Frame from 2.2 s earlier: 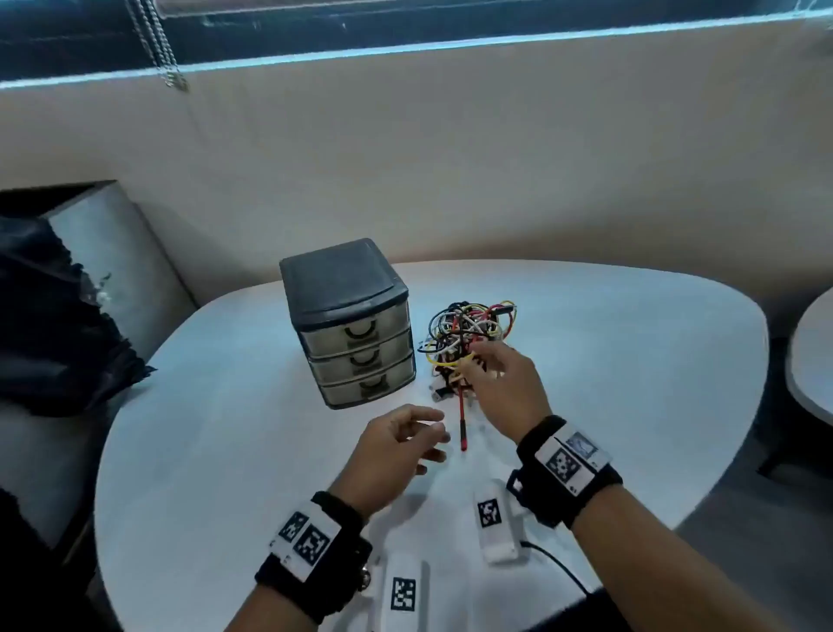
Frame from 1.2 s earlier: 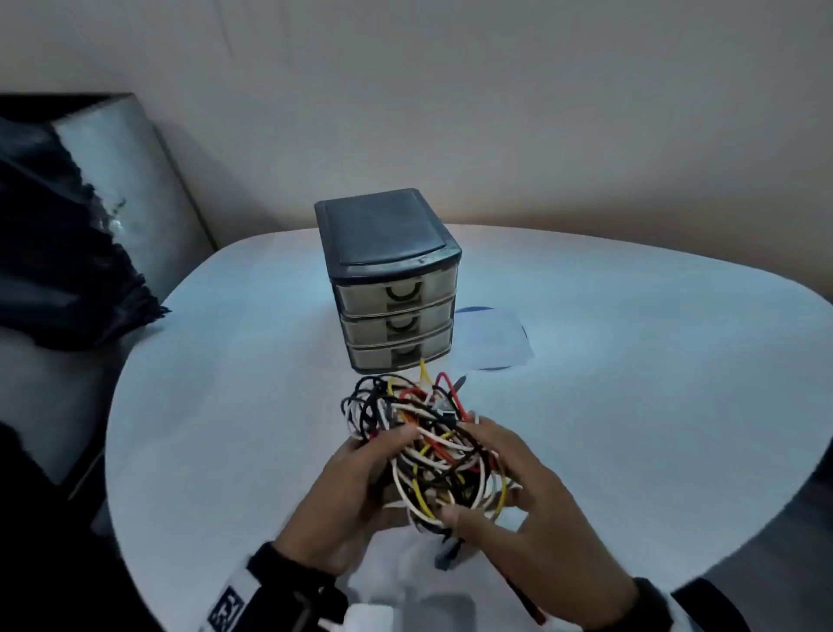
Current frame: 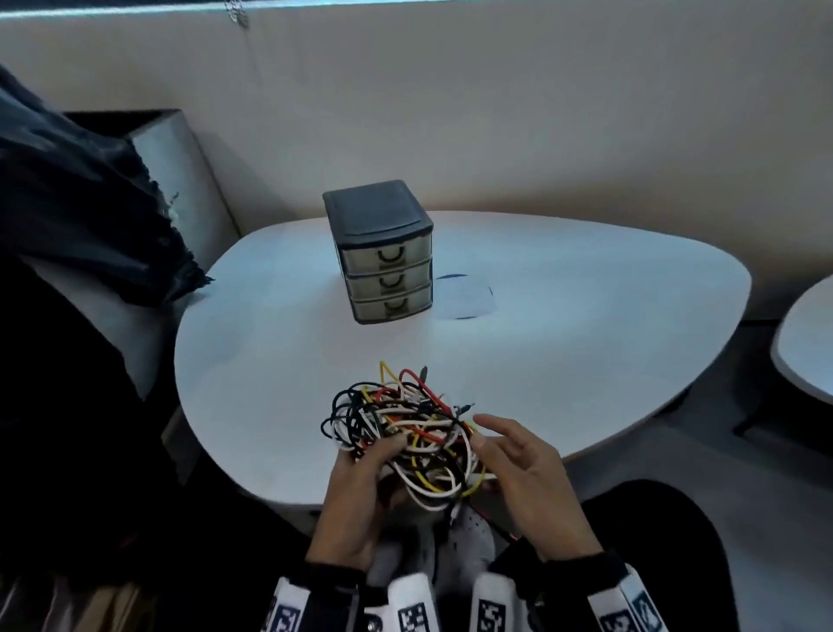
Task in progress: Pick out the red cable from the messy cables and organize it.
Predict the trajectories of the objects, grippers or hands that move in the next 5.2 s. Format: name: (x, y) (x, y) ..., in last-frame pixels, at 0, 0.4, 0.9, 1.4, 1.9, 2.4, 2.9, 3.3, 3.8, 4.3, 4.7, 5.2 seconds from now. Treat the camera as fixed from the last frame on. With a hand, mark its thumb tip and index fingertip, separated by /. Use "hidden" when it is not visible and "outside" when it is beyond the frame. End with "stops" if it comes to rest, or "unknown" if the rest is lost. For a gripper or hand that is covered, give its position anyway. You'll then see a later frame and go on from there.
tangled bundle of multicolored cables: (406, 433) (401, 368) (398, 369) (394, 367) (387, 370) (392, 371) (395, 375) (380, 344) (397, 332) (407, 348) (419, 356) (426, 360)
red cable: (422, 420) (414, 365) (406, 370) (452, 419) (432, 398) (463, 410) (460, 421) (372, 368) (410, 364) (464, 358) (490, 359) (486, 347)
left hand: (406, 444)/(405, 428) (396, 378)/(400, 372) (387, 373)/(396, 373) (377, 361)/(394, 363) (360, 366)/(381, 363) (370, 369)/(389, 367) (385, 377)/(391, 364) (426, 383)/(387, 349) (423, 373)/(385, 325) (426, 395)/(388, 331) (419, 365)/(385, 323) (422, 387)/(406, 350)
right hand: (473, 436)/(467, 420) (467, 365)/(461, 354) (455, 384)/(454, 368) (450, 436)/(458, 423) (435, 406)/(430, 409) (445, 407)/(430, 406) (441, 416)/(428, 423) (374, 387)/(389, 368) (414, 359)/(417, 384) (479, 370)/(475, 387) (523, 375)/(509, 370) (508, 363)/(495, 357)

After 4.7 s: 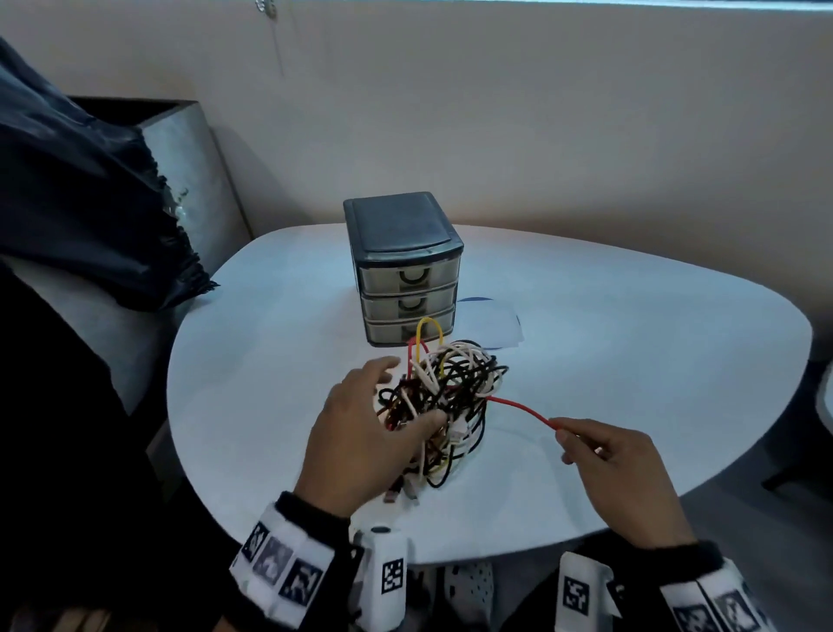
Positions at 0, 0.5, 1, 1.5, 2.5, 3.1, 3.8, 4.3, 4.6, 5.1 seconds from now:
tangled bundle of multicolored cables: (442, 401) (447, 400) (441, 412) (440, 431) (440, 437) (436, 431) (447, 438) (451, 437) (459, 408) (438, 412)
red cable: (523, 408) (516, 391) (501, 380) (507, 395) (417, 483) (435, 364) (461, 371) (462, 376) (470, 360) (448, 368)
left hand: (442, 413)/(406, 359) (442, 434)/(424, 385) (431, 425)/(412, 424) (411, 380)/(432, 415) (431, 391)/(418, 420) (448, 422)/(416, 422) (452, 427)/(432, 417) (446, 432)/(435, 424) (441, 403)/(439, 397) (424, 403)/(420, 405)
right hand: (561, 431)/(545, 425) (540, 411)/(528, 405) (515, 390)/(506, 386) (520, 396)/(511, 395) (486, 391)/(481, 386) (470, 424)/(470, 423) (470, 425)/(475, 430) (471, 443)/(483, 444) (477, 428)/(482, 426) (467, 454)/(458, 433)

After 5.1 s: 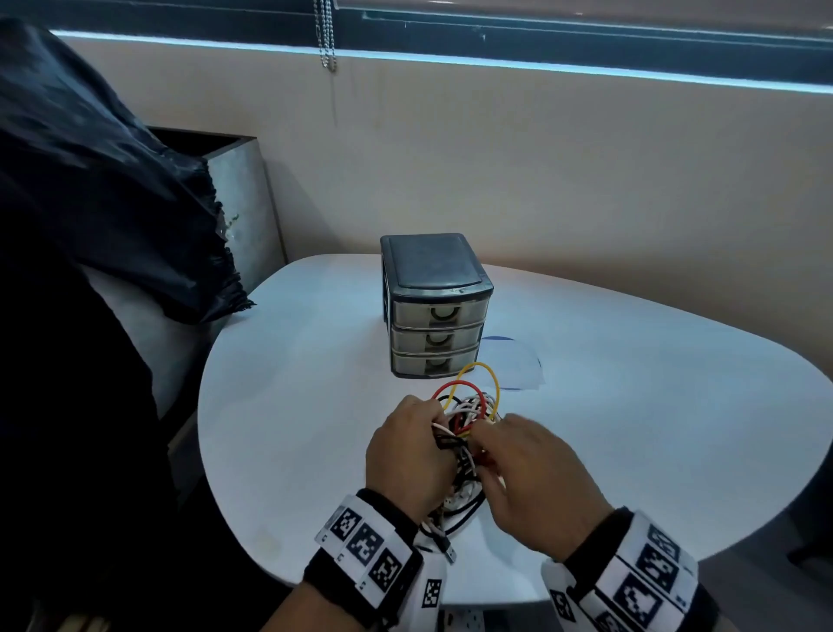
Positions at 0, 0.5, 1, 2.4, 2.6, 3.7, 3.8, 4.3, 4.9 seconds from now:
tangled bundle of multicolored cables: (462, 446) (458, 448) (454, 446) (431, 449) (433, 462) (436, 474) (436, 472) (426, 449) (406, 437)
red cable: (475, 404) (481, 448) (477, 449) (470, 427) (459, 431) (464, 449) (464, 446) (458, 467) (472, 453)
left hand: (448, 436)/(444, 437) (443, 436)/(432, 436) (441, 429)/(432, 428) (446, 440)/(436, 406) (444, 432)/(445, 415) (429, 428)/(448, 418) (434, 428)/(450, 421) (411, 404)/(419, 411) (381, 391)/(388, 394)
right hand: (490, 490)/(482, 469) (472, 477)/(490, 450) (468, 452)/(494, 470) (480, 420)/(472, 426) (463, 431)/(455, 440) (471, 449)/(452, 453) (467, 447)/(453, 452) (457, 475)/(445, 469) (487, 455)/(499, 502)

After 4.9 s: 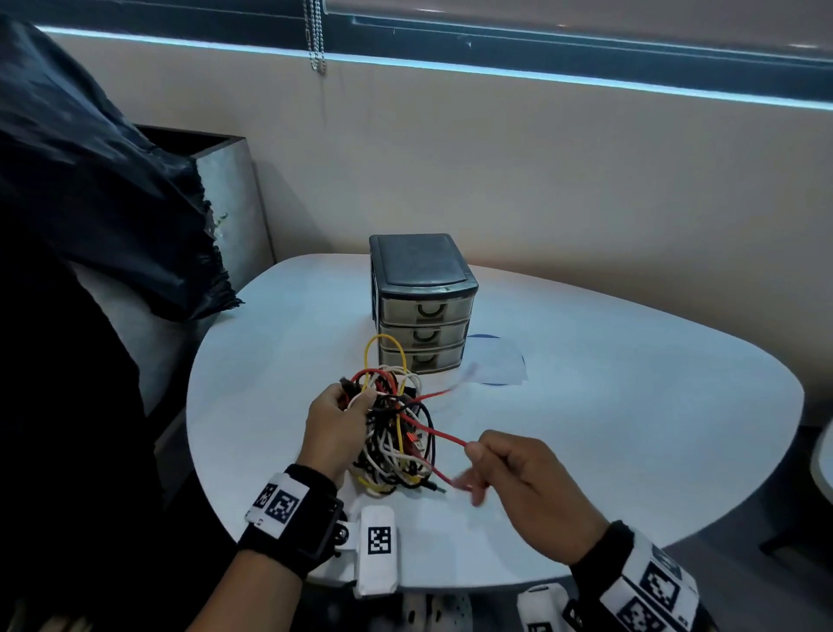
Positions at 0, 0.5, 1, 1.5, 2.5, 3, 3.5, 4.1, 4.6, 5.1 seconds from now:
tangled bundle of multicolored cables: (393, 430) (385, 428) (400, 427) (392, 421) (420, 425) (409, 429) (417, 432) (406, 430) (428, 430) (407, 430)
red cable: (456, 442) (451, 458) (444, 486) (468, 514) (444, 546) (442, 554) (450, 560) (392, 549) (443, 552) (396, 537)
left hand: (369, 386)/(375, 388) (360, 383)/(366, 387) (378, 385)/(378, 391) (360, 386)/(356, 395) (446, 433)/(392, 393) (415, 430)/(376, 402) (423, 431)/(393, 405) (414, 442)/(387, 407) (436, 441)/(405, 411) (397, 429)/(385, 405)
right hand: (469, 443)/(481, 488) (467, 443)/(456, 472) (427, 475)/(441, 501) (481, 468)/(498, 492) (461, 414)/(461, 439) (478, 453)/(477, 476) (473, 443)/(471, 455) (433, 443)/(425, 461) (451, 427)/(445, 437) (439, 455)/(434, 471)

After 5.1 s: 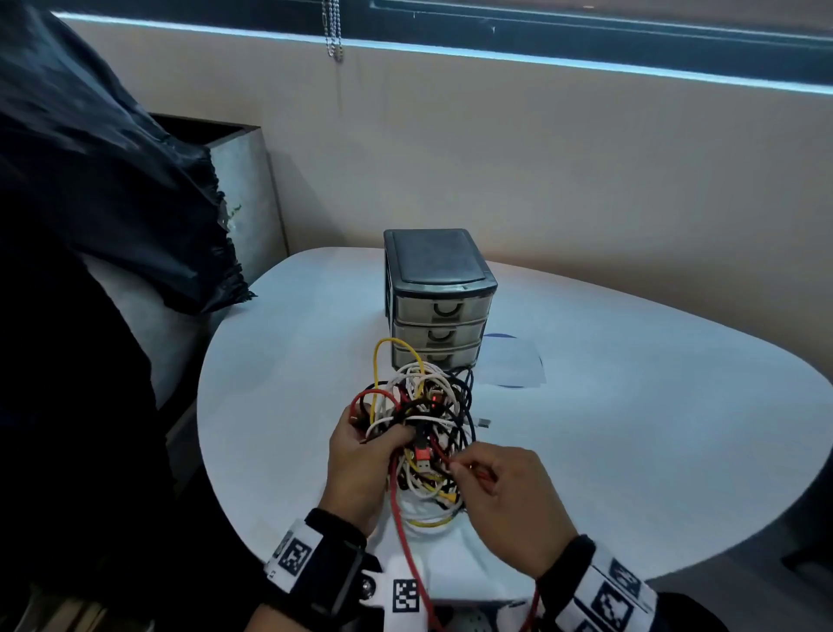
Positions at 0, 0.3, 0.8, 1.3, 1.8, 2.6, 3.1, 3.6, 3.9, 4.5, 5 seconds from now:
tangled bundle of multicolored cables: (420, 434) (371, 411) (407, 404) (414, 419) (420, 414) (447, 441) (457, 434) (452, 451) (464, 453) (459, 460) (468, 464)
red cable: (407, 547) (422, 469) (420, 466) (447, 461) (435, 454) (492, 547) (482, 395) (486, 335) (504, 341) (540, 316) (566, 325)
left hand: (410, 433)/(398, 407) (365, 411)/(364, 403) (393, 406)/(388, 386) (402, 411)/(394, 392) (408, 406)/(409, 382) (466, 458)/(446, 408) (464, 463)/(470, 416) (461, 455)/(463, 416) (473, 462)/(475, 421) (468, 467)/(469, 430) (477, 458)/(471, 428)
right hand: (454, 463)/(448, 480) (429, 478)/(428, 501) (400, 473)/(430, 491) (447, 464)/(446, 477) (433, 472)/(450, 493) (491, 411)/(491, 409) (480, 413)/(484, 434) (457, 411)/(468, 420) (469, 413)/(470, 431) (550, 357)/(555, 369) (509, 413)/(563, 391)

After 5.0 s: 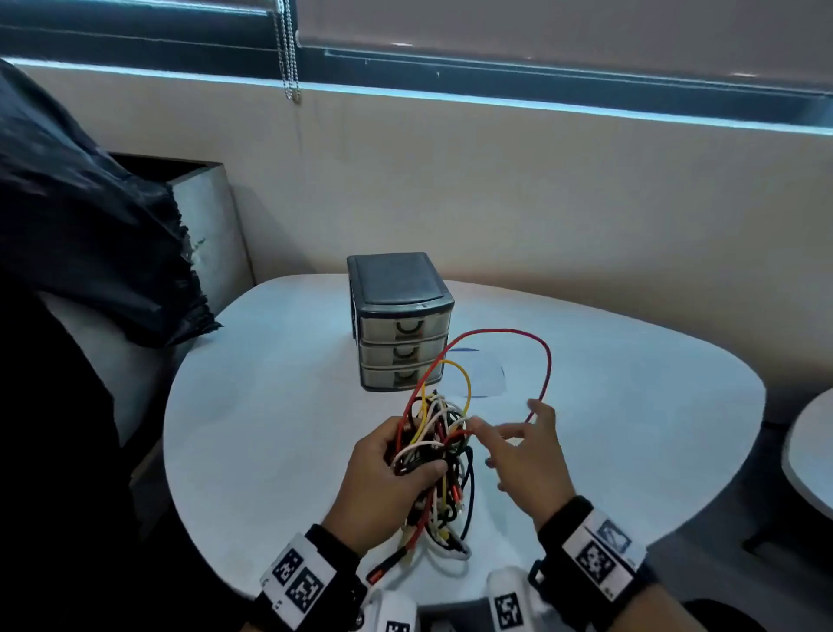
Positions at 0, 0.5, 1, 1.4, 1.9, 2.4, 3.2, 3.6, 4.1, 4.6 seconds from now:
tangled bundle of multicolored cables: (433, 469) (415, 478) (427, 480) (436, 481) (440, 469) (435, 461) (410, 423) (434, 450) (434, 461) (429, 458)
red cable: (514, 334) (496, 369) (498, 381) (489, 391) (513, 365) (508, 378) (502, 471) (492, 430) (510, 427) (506, 482)
left hand: (441, 463)/(434, 435) (422, 479)/(418, 448) (434, 484)/(429, 452) (439, 485)/(433, 455) (446, 465)/(444, 438) (444, 458)/(442, 436) (423, 442)/(426, 427) (461, 504)/(441, 421) (449, 515)/(428, 436) (433, 500)/(419, 441)
right hand: (468, 418)/(518, 394) (452, 449)/(450, 436) (464, 446)/(467, 449) (475, 459)/(481, 454) (538, 363)/(534, 370) (541, 371)/(541, 373) (533, 406)/(534, 356) (470, 448)/(455, 441) (472, 481)/(474, 494) (481, 436)/(521, 468)

